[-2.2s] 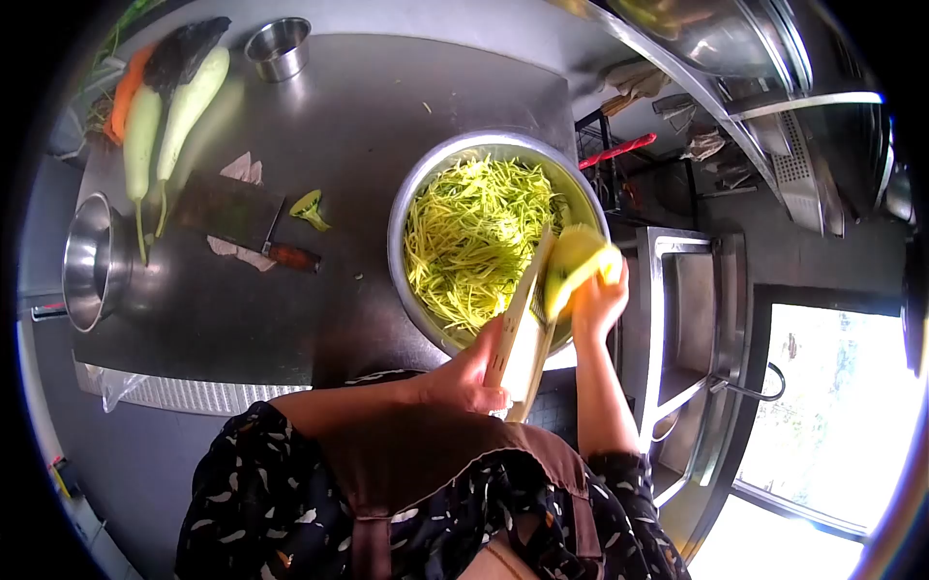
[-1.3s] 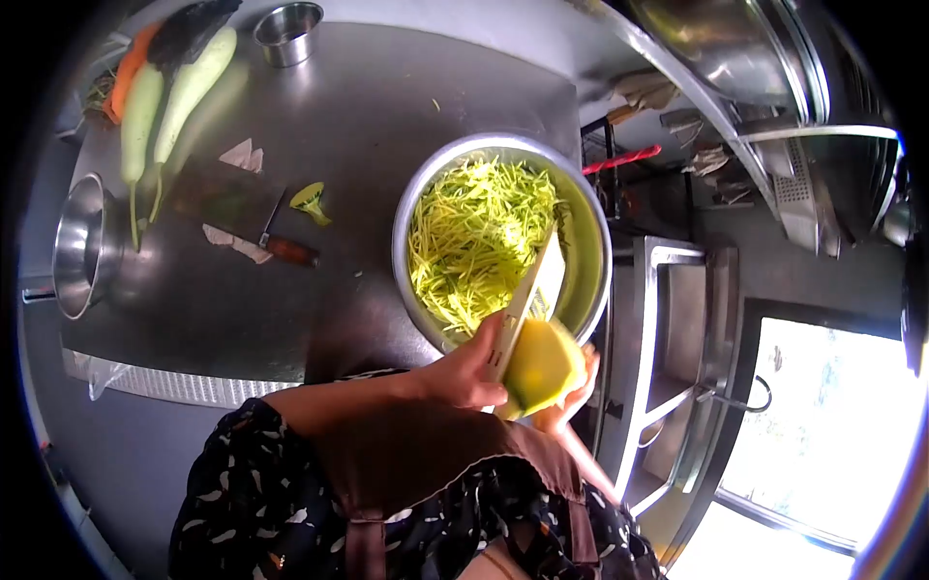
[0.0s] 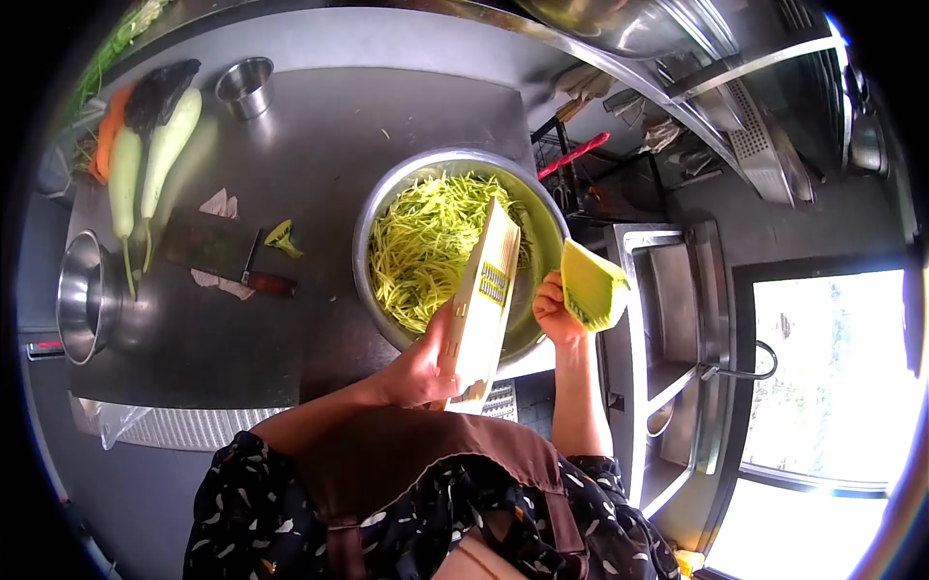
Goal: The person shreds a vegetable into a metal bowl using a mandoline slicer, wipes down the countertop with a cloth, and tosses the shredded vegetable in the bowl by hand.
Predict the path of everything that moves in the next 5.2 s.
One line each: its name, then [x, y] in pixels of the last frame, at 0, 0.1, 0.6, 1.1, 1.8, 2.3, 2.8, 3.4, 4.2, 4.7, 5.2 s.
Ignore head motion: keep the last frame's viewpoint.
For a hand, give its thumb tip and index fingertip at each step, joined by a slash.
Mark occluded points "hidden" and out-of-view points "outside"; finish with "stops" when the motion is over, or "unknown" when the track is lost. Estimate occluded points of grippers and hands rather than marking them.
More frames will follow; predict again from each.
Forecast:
cream plastic mandoline slicer: [483, 302] [483, 305] [488, 316] [475, 311] [475, 307] [480, 324] [476, 326] [479, 330] [492, 333] [482, 318] [500, 328]
yellow-green squash piece: [594, 286] [588, 290] [552, 300] [513, 327] [494, 350] [524, 265] [522, 274] [522, 269] [539, 253] [518, 327] [573, 244]
left hand: [463, 384]/[465, 296] [466, 384]/[464, 296] [469, 388]/[467, 307] [461, 389]/[457, 303] [460, 385]/[464, 307] [464, 388]/[478, 317] [458, 393]/[468, 316] [466, 403]/[472, 319] [472, 407]/[484, 327] [471, 399]/[476, 313] [472, 421]/[483, 324]
right hand: [582, 275]/[570, 273] [578, 280]/[564, 276] [557, 298]/[562, 284] [515, 343]/[537, 301] [507, 334]/[515, 307] [537, 276]/[544, 249] [536, 287]/[541, 266] [535, 280]/[546, 259] [549, 274]/[559, 257] [532, 327]/[537, 306] [571, 251]/[576, 240]

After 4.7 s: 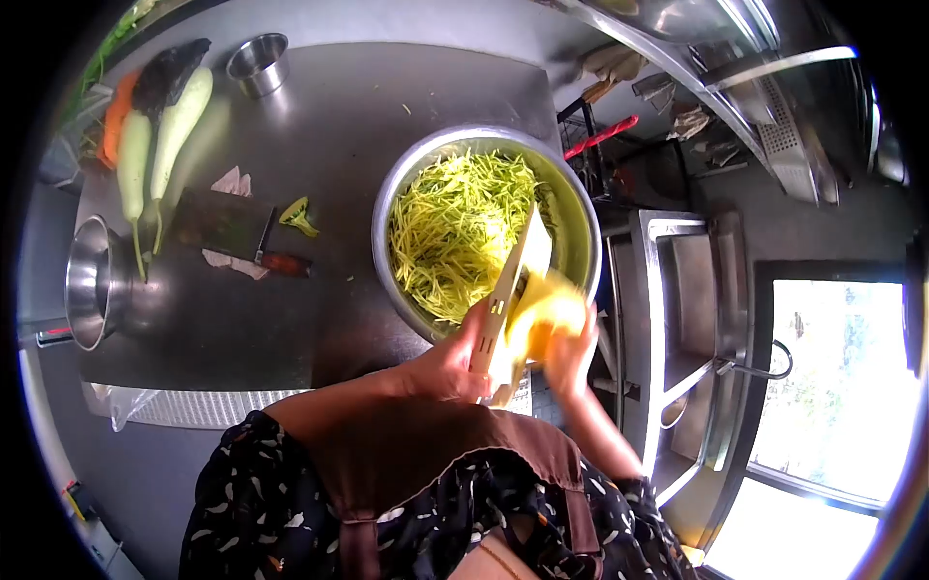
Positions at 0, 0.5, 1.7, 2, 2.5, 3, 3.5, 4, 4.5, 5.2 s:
cream plastic mandoline slicer: [511, 304] [530, 316] [496, 292] [485, 294] [497, 304] [495, 300] [493, 291] [511, 312] [502, 297] [503, 307]
yellow-green squash piece: [546, 313] [603, 230] [567, 272] [530, 267] [542, 277] [548, 268] [544, 267] [568, 230] [547, 302] [539, 293]
left hand: [497, 391]/[504, 298] [497, 413]/[512, 310] [485, 370]/[479, 281] [473, 353]/[471, 271] [475, 360]/[482, 277] [485, 361]/[485, 272] [488, 365]/[480, 267] [491, 385]/[501, 298] [494, 372]/[492, 288] [490, 380]/[494, 296]
right hand: [559, 314]/[566, 293] [601, 236]/[606, 225] [562, 294]/[562, 283] [517, 347]/[537, 295] [533, 347]/[581, 236] [551, 322]/[557, 265] [516, 309]/[575, 262] [551, 260]/[579, 252] [538, 345]/[558, 328] [534, 326]/[548, 308]

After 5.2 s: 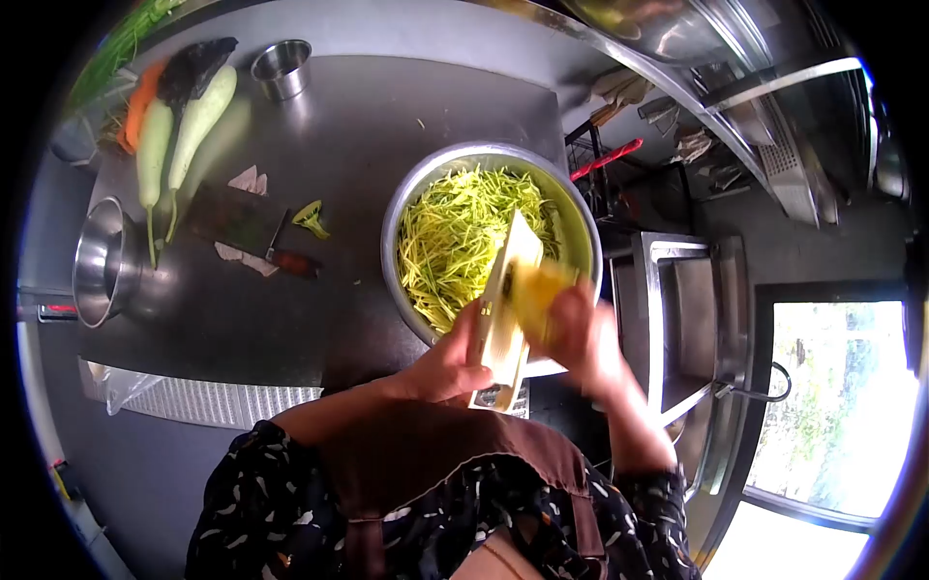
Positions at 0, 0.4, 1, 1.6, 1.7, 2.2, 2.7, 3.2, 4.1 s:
cream plastic mandoline slicer: [505, 309] [504, 299] [515, 326] [514, 316] [523, 330] [535, 321] [514, 308] [519, 308] [512, 320]
yellow-green squash piece: [540, 297] [534, 336] [556, 247] [540, 305] [559, 239] [595, 252] [600, 291] [560, 331] [551, 256]
left hand: [489, 377]/[497, 299] [491, 373]/[497, 291] [499, 392]/[507, 310] [506, 385]/[508, 307] [506, 393]/[510, 315] [511, 397]/[520, 312] [493, 382]/[498, 300] [504, 376]/[512, 298] [499, 388]/[501, 305]
right hand: [534, 329]/[547, 312] [535, 346]/[549, 326] [543, 264]/[559, 245] [527, 329]/[546, 309] [544, 264]/[563, 246] [593, 259]/[607, 249] [642, 306]/[610, 285] [562, 353]/[559, 317] [548, 275]/[549, 269]

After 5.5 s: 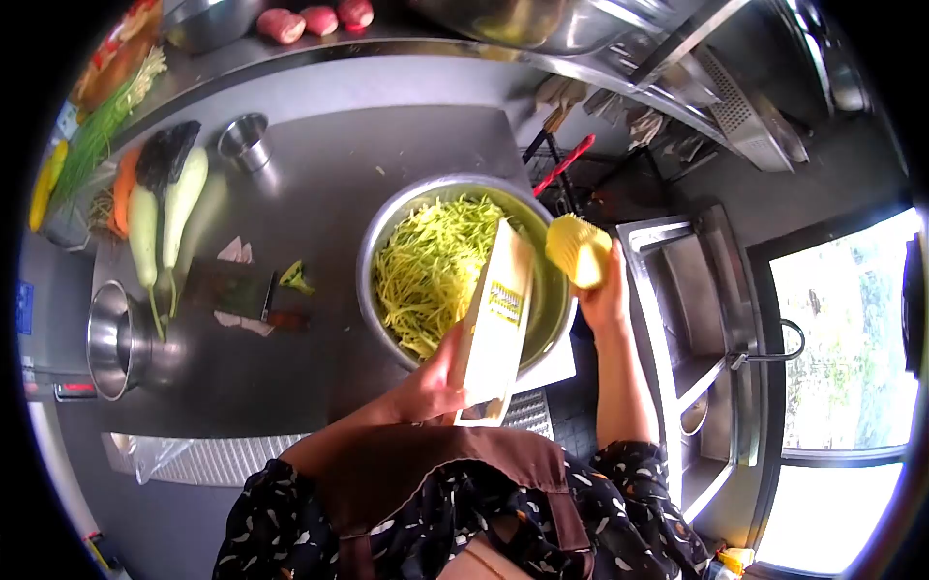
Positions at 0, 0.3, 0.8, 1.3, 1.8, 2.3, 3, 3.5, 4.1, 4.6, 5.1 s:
cream plastic mandoline slicer: [493, 320] [485, 324] [483, 330] [481, 322] [480, 306] [461, 310] [464, 321] [464, 329] [458, 322] [466, 319] [470, 324]
yellow-green squash piece: [578, 249] [572, 276] [524, 311] [530, 298] [529, 293] [483, 349] [489, 344] [495, 286] [473, 362] [541, 277] [543, 297]
left hand: [476, 397]/[479, 317] [472, 380]/[468, 316] [470, 377]/[467, 319] [458, 370]/[472, 311] [467, 389]/[463, 305] [459, 374]/[448, 304] [464, 382]/[460, 317] [469, 391]/[463, 318] [461, 384]/[454, 315] [461, 385]/[456, 315] [463, 374]/[454, 315]
right hand: [613, 244]/[582, 243] [611, 279]/[578, 268] [540, 301]/[527, 317] [537, 311]/[551, 272] [551, 301]/[547, 265] [509, 351]/[486, 341] [500, 335]/[494, 328] [492, 275]/[493, 266] [471, 352]/[472, 344] [552, 268]/[558, 256] [547, 296]/[545, 274]

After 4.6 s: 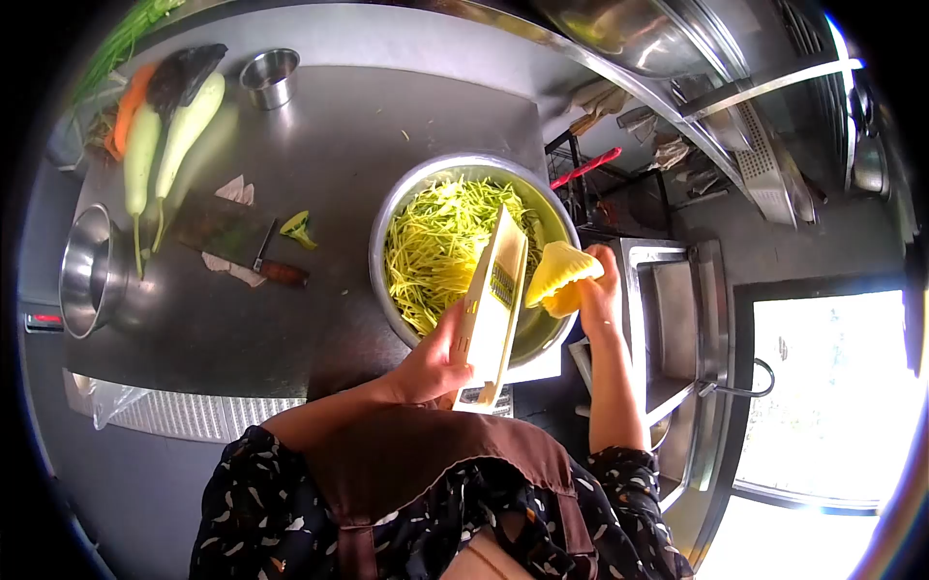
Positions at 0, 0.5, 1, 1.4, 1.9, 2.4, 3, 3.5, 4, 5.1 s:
cream plastic mandoline slicer: [491, 306] [492, 312] [486, 310] [493, 313] [492, 314] [504, 318] [499, 324] [506, 319] [497, 327] [467, 299]
yellow-green squash piece: [562, 277] [555, 297] [523, 299] [526, 291] [530, 282] [538, 291] [539, 296] [561, 286] [536, 256] [490, 309]
left hand: [477, 373]/[479, 300] [479, 362]/[475, 299] [475, 360]/[476, 294] [476, 358]/[480, 297] [478, 363]/[481, 297] [492, 377]/[490, 304] [482, 376]/[485, 309] [484, 382]/[493, 310] [484, 384]/[489, 314] [459, 348]/[460, 295]
right hand: [574, 271]/[582, 260] [560, 296]/[561, 274] [548, 334]/[546, 270] [514, 338]/[553, 257] [520, 292]/[561, 258] [503, 330]/[577, 273] [559, 315]/[576, 262] [563, 289]/[581, 255] [516, 263]/[550, 241] [467, 320]/[495, 301]

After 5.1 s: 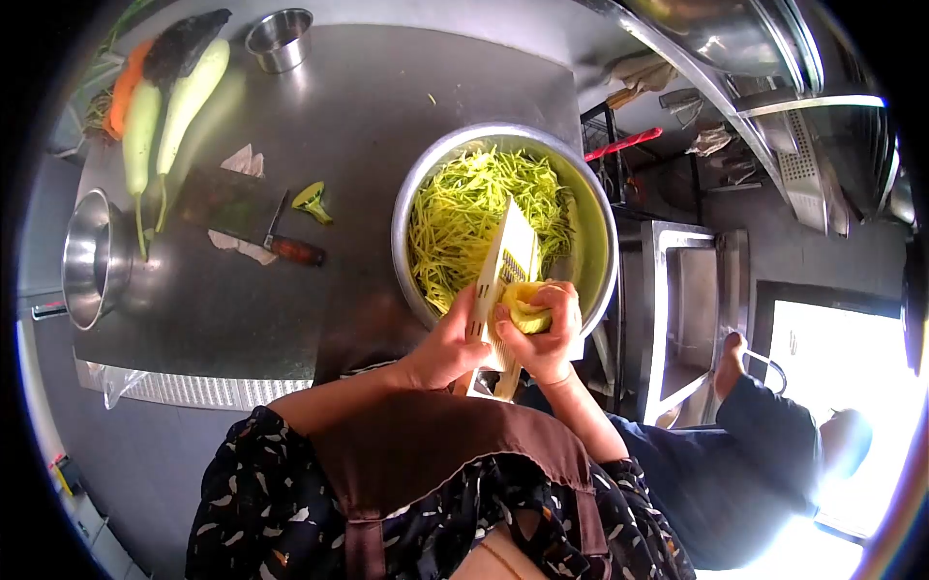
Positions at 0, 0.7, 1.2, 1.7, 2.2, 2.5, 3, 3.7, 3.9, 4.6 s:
cream plastic mandoline slicer: [502, 294] [512, 307] [512, 287] [520, 307] [537, 275] [543, 225] [542, 203] [557, 268] [543, 304] [371, 274]
yellow-green squash piece: [527, 307] [548, 251] [532, 322] [562, 231] [640, 257] [607, 343] [618, 363] [596, 332] [587, 319] [529, 250]
left hand: [492, 350]/[493, 287] [493, 368]/[501, 293] [492, 355]/[498, 277] [500, 367]/[509, 294] [497, 348]/[515, 265] [519, 227]/[529, 189] [526, 195]/[527, 186] [549, 285]/[575, 309] [533, 328]/[546, 333] [358, 307]/[412, 293]
right hand: [500, 318]/[533, 300] [536, 240]/[556, 234] [523, 283]/[545, 278] [555, 215]/[572, 218] [673, 227]/[668, 235] [638, 313]/[634, 318] [646, 335]/[640, 342] [616, 291]/[623, 274] [592, 284]/[592, 283] [557, 251]/[546, 225]

